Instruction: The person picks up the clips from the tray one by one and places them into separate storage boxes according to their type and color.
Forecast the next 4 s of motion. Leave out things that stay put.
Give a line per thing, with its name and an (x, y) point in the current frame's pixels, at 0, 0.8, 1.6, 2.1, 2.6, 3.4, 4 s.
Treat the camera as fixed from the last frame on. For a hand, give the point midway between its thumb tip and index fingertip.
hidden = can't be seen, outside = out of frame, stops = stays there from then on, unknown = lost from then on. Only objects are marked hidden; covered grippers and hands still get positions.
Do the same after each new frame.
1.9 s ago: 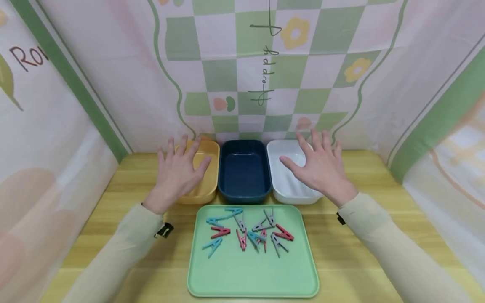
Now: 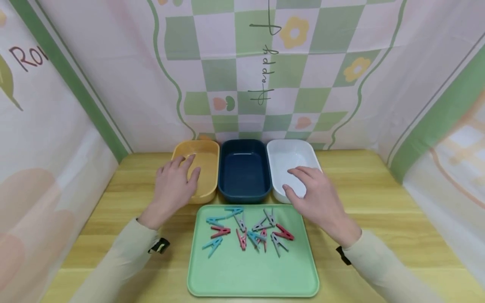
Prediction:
left hand: (207, 162) (191, 169) (182, 178) (177, 183) stops
right hand: (296, 180) (293, 200) (295, 214) (296, 222) (296, 226) (295, 230) (295, 230)

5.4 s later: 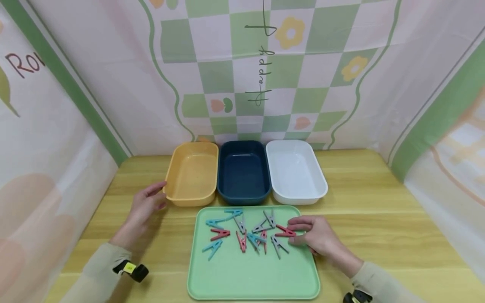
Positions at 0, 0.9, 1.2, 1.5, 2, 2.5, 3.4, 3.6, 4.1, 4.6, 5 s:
red clothespin: (286, 232) (287, 232) (286, 228) (284, 227) (275, 223) (264, 211) (242, 185) (237, 180) (228, 174) (220, 167) (214, 164)
right hand: (298, 231) (299, 231) (299, 228) (298, 226) (289, 220) (278, 209) (256, 183) (251, 179) (241, 171) (233, 164) (226, 162)

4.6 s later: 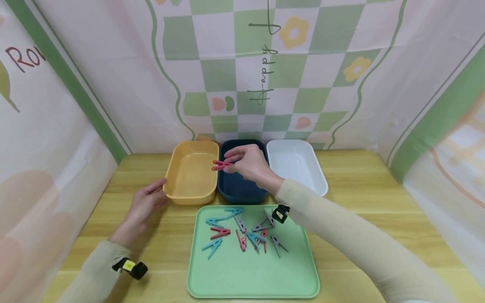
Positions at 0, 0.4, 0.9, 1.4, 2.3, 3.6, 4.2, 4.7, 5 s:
red clothespin: (221, 166) (216, 163) (209, 161) (201, 160) (183, 163) (188, 172) (193, 179) stops
right hand: (234, 163) (228, 160) (222, 158) (214, 158) (197, 159) (202, 169) (202, 168) (205, 166) (208, 175)

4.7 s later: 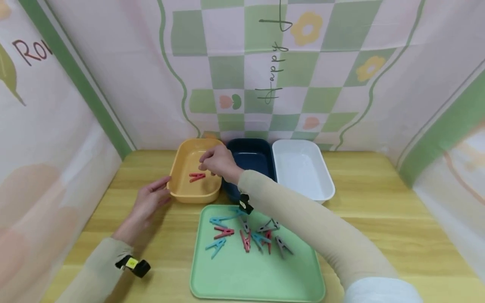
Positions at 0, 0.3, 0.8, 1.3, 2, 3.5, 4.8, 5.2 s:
right hand: (210, 165) (213, 175) (235, 192) (274, 208) (297, 225) (291, 240) stops

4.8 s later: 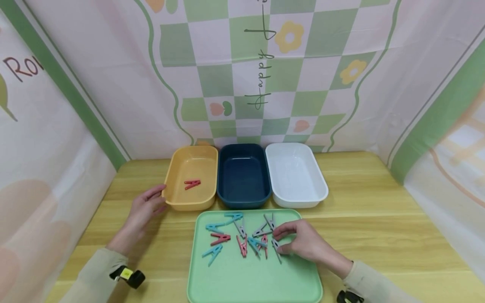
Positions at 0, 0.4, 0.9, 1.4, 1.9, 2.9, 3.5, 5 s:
gray clothespin: (277, 249) (277, 249) (281, 246) (284, 246) (281, 248) (280, 247) (280, 246) (279, 220)
right hand: (285, 244) (286, 243) (290, 242) (299, 237) (291, 244) (292, 240) (293, 242) (293, 215)

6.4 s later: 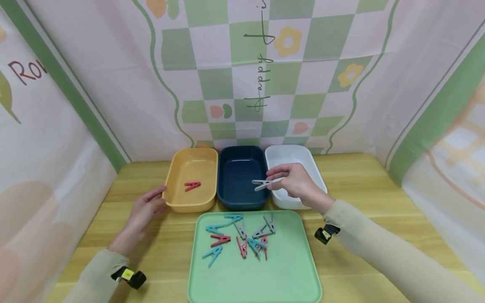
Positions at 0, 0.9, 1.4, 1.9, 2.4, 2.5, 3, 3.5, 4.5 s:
gray clothespin: (263, 184) (245, 175) (240, 174) (238, 176) (239, 184) stops
right hand: (277, 181) (260, 171) (254, 171) (252, 170) (252, 170) (251, 169) (257, 183) (272, 203) (282, 227)

